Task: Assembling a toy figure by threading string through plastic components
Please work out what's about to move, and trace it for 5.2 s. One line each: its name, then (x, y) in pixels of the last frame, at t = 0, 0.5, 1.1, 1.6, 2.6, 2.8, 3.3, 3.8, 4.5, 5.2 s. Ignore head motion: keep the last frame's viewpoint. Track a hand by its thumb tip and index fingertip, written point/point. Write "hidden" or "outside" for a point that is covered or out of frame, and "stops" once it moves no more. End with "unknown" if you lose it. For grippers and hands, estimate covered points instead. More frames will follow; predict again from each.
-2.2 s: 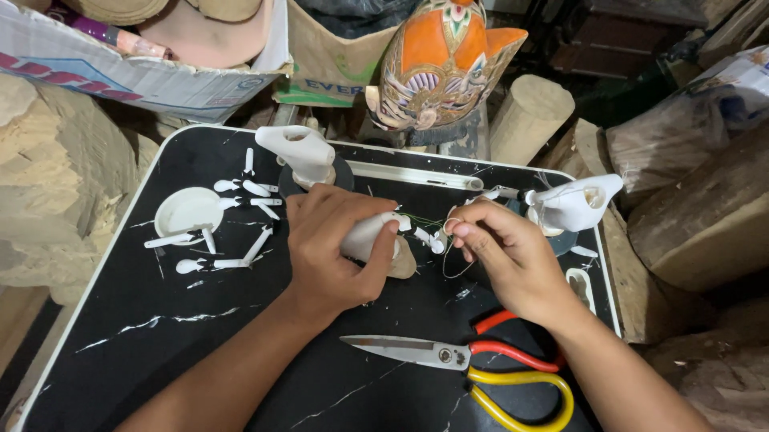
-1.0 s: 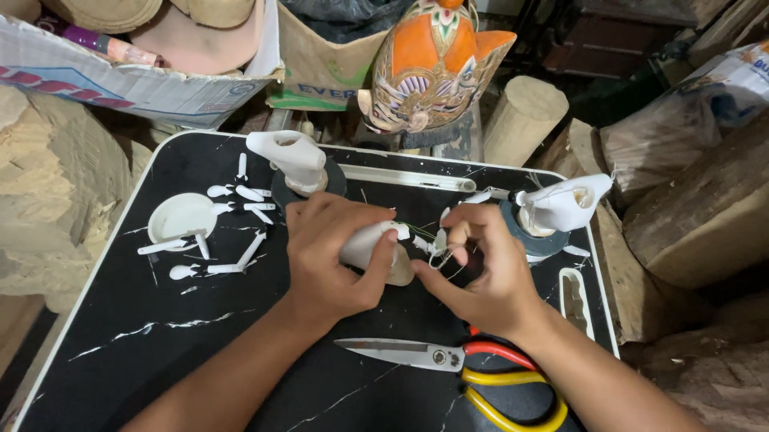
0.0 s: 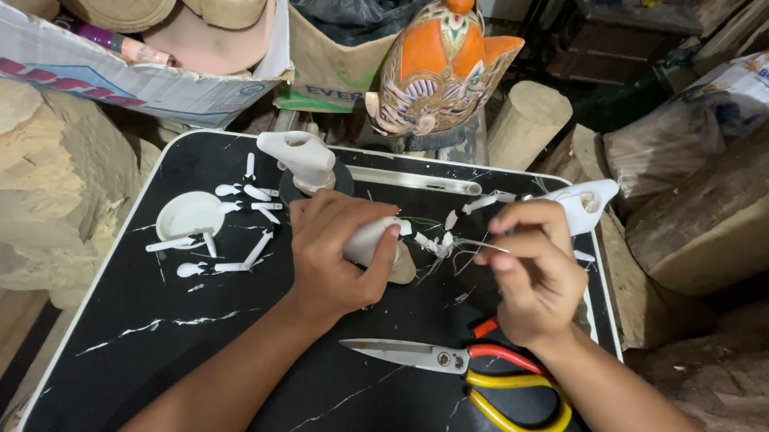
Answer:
white toy figure torso: (376, 242) (378, 241) (377, 242) (376, 242) (401, 263) (402, 264) (407, 267) (409, 269) stops
thin pale string: (469, 247) (483, 267) (443, 302) (432, 284) (441, 303) (440, 306) stops
left hand: (394, 223)/(396, 211) (394, 226)/(395, 218) (395, 224)/(396, 217) (395, 223)/(396, 217) (424, 252)/(422, 241) (424, 257)/(416, 251) (430, 261)/(421, 255) stops
right hand: (501, 258)/(485, 260) (533, 307)/(507, 311) (487, 345)/(486, 350) (428, 318)/(469, 331) (430, 264)/(438, 247) (443, 255)/(443, 250) (439, 260)/(439, 256) (439, 256)/(438, 258) (440, 261)/(440, 255) (443, 262)/(442, 256)

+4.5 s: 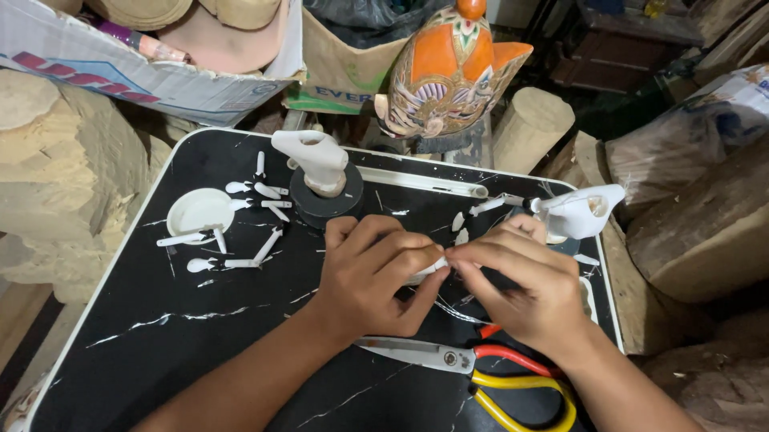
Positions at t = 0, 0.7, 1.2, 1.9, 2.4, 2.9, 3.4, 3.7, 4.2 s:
right hand: (451, 260)/(451, 254) (454, 261)/(453, 255) (457, 258)/(457, 255) (457, 262)/(453, 258) (461, 260)/(457, 256) (462, 262)/(467, 253) (463, 260)/(464, 257) (461, 256)/(465, 260) (457, 276)/(451, 256)

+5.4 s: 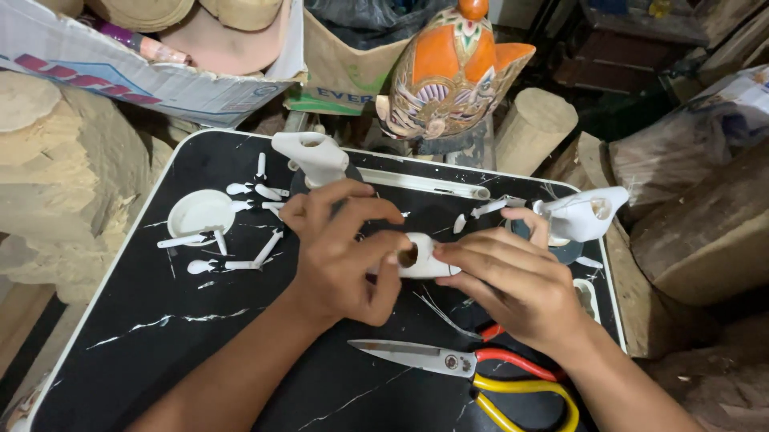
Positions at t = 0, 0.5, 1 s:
left hand: (386, 251)/(401, 248) (412, 264)/(396, 267) (407, 247)/(406, 256)

